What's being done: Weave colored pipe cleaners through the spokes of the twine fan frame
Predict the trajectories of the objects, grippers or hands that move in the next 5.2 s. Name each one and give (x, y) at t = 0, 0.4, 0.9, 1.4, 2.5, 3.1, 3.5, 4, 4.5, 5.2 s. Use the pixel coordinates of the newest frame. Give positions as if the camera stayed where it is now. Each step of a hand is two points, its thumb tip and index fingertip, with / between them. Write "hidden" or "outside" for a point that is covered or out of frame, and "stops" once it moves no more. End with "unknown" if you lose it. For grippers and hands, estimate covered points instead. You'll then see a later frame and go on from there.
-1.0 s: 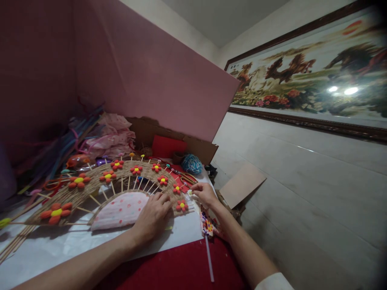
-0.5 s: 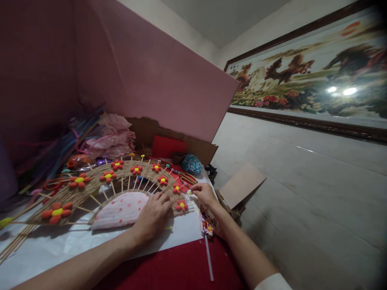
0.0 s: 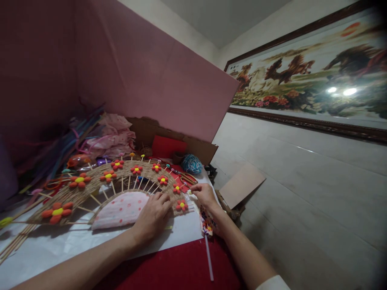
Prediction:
twine fan frame with red flowers: (120, 187) (120, 187) (120, 187) (120, 187) (119, 187) (117, 188) (112, 189) (107, 189) stops
left hand: (171, 208)/(173, 211) (171, 208)/(172, 212) (171, 208)/(172, 212) (171, 208)/(172, 212) (171, 208)/(171, 212) (170, 208)/(171, 210) (167, 205)/(169, 207) (165, 202)/(166, 202) stops
right hand: (193, 191)/(189, 189) (194, 191)/(189, 189) (191, 192)/(189, 193) (191, 192)/(189, 192) (191, 192)/(188, 192) (191, 191)/(188, 191) (187, 186)/(185, 186) (182, 184)/(180, 183) (184, 189)/(185, 192) (216, 183)/(217, 187)

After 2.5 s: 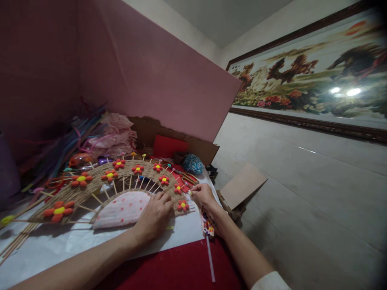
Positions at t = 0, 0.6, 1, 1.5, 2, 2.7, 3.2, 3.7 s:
twine fan frame with red flowers: (121, 186) (118, 187) (114, 188) (109, 188) (109, 188) (109, 188) (107, 191) (107, 191)
left hand: (172, 208)/(173, 212) (172, 208)/(172, 210) (169, 205)/(170, 207) (166, 202)/(168, 202) (166, 201)/(168, 201) (166, 201)/(168, 202) (165, 200)/(165, 202) (184, 223)/(192, 218)
right hand: (193, 192)/(190, 192) (192, 191)/(189, 191) (189, 186)/(186, 186) (184, 184)/(182, 183) (186, 189)/(186, 192) (218, 183)/(219, 187) (243, 185)/(244, 190) outside

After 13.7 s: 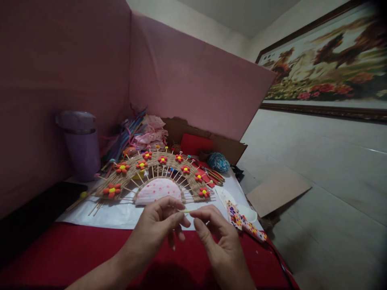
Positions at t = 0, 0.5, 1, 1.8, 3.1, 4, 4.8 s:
left hand: (187, 212)/(184, 209) (179, 213)/(179, 199) (174, 199)/(172, 197) (179, 213)/(184, 214) (177, 197)/(173, 197) (174, 197)/(169, 193) (172, 201)/(169, 197)
right hand: (196, 220)/(190, 217) (229, 215)/(234, 226) unknown

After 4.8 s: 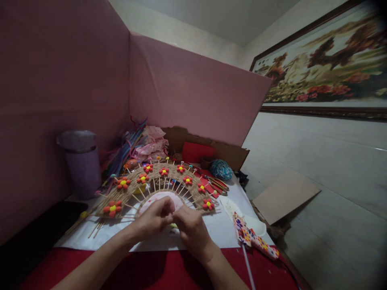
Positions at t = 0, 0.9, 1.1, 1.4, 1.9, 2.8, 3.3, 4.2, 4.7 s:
left hand: (176, 218)/(172, 214) (180, 214)/(175, 213) (180, 215)/(174, 212) (180, 208)/(177, 205) (180, 210)/(177, 207) (182, 210)/(179, 212) (181, 210)/(177, 212) (183, 213)/(181, 209) (179, 206)/(179, 203)
right hand: (176, 217)/(172, 224) (175, 215)/(173, 219) (173, 215)/(173, 221) (174, 208)/(175, 215) (173, 209)/(176, 217) (178, 215)/(174, 219) (176, 216)/(173, 221) (175, 212)/(176, 219) (176, 207)/(178, 215)

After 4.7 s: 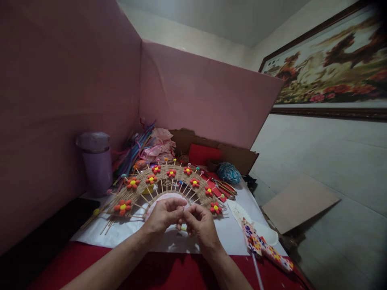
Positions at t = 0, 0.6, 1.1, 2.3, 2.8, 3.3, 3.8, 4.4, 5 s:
purple pipe cleaner: hidden hidden hidden hidden hidden hidden (164, 96) (194, 189) (237, 198)
left hand: (187, 208)/(187, 205) (190, 213)/(189, 210) (186, 220)/(185, 218) (177, 175)/(182, 175) (150, 142)/(150, 140) (148, 134)/(144, 133) (163, 126)/(166, 115) (192, 206)/(196, 197) (193, 210)/(187, 212)
right hand: (184, 209)/(185, 217) (185, 216)/(181, 220) (186, 219)/(180, 221) (182, 222)/(178, 227) (179, 226)/(175, 230) (177, 228)/(174, 233) (180, 224)/(175, 228) (202, 199)/(198, 193) (197, 202)/(195, 202)

